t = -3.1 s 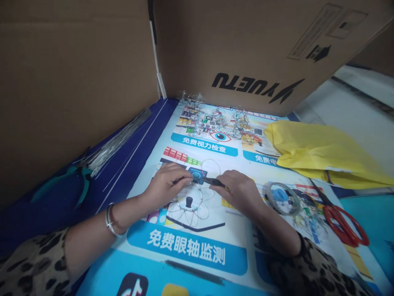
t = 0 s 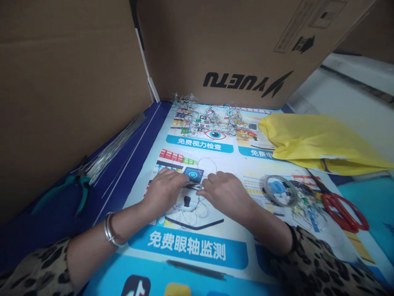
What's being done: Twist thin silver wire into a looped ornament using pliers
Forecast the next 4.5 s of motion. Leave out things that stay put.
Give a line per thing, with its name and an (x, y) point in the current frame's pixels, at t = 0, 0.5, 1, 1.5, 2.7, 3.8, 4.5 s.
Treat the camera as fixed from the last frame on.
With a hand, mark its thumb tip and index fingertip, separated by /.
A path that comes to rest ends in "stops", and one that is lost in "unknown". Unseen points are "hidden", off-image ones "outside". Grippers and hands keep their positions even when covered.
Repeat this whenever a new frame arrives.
right hand: (199, 192)/(208, 190) (200, 192)/(208, 189) (198, 189)/(207, 186) (198, 189)/(207, 186) (200, 188)/(209, 182) (200, 192)/(208, 185) (198, 191)/(207, 186)

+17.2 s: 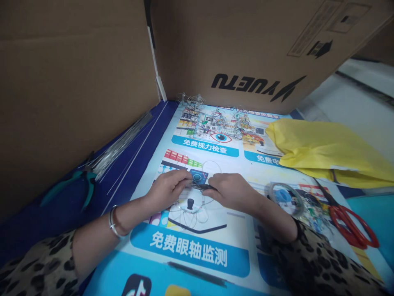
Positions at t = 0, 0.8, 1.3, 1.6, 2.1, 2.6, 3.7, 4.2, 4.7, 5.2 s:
dark needle-nose pliers: (207, 187) (206, 185) (216, 189) (214, 191) (207, 174) (218, 173) (211, 183) (207, 183) (220, 170) (216, 188)
looped silver wire ornament: (192, 202) (193, 202) (190, 200) (190, 201) (193, 192) (192, 190) (192, 196) (191, 192) (194, 188) (191, 201)
left hand: (187, 181)/(192, 181) (191, 182)/(197, 183) (184, 178)/(187, 177) (186, 178)/(188, 177) (185, 177)/(190, 175) (185, 178)/(190, 173) (184, 178)/(186, 180) (185, 180)/(191, 175) (186, 180)/(191, 177) (185, 181)/(189, 183)
right hand: (204, 192)/(212, 189) (202, 191)/(211, 186) (214, 193)/(222, 190) (212, 195)/(222, 194) (205, 180)/(215, 176) (215, 180)/(223, 178) (216, 187)/(219, 186) (212, 187)/(215, 184) (227, 173)/(218, 176) (216, 190)/(222, 193)

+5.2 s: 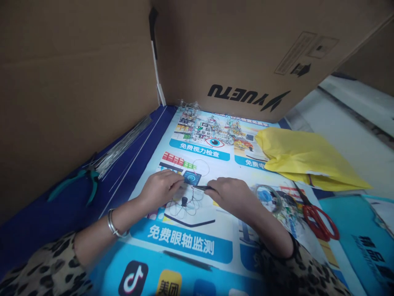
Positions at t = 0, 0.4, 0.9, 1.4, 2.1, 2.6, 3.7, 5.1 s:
dark needle-nose pliers: (207, 187) (205, 190) (203, 190) (199, 190) (198, 191) (201, 191) (199, 190) (197, 184)
looped silver wire ornament: (185, 198) (187, 203) (190, 203) (188, 205) (187, 206) (188, 207) (185, 201) (185, 198)
right hand: (207, 189)/(212, 192) (206, 192)/(212, 193) (205, 193)/(210, 193) (203, 196)/(207, 194) (203, 194)/(206, 195) (203, 196)/(208, 194) (200, 193)/(204, 190) (198, 189)/(203, 185)

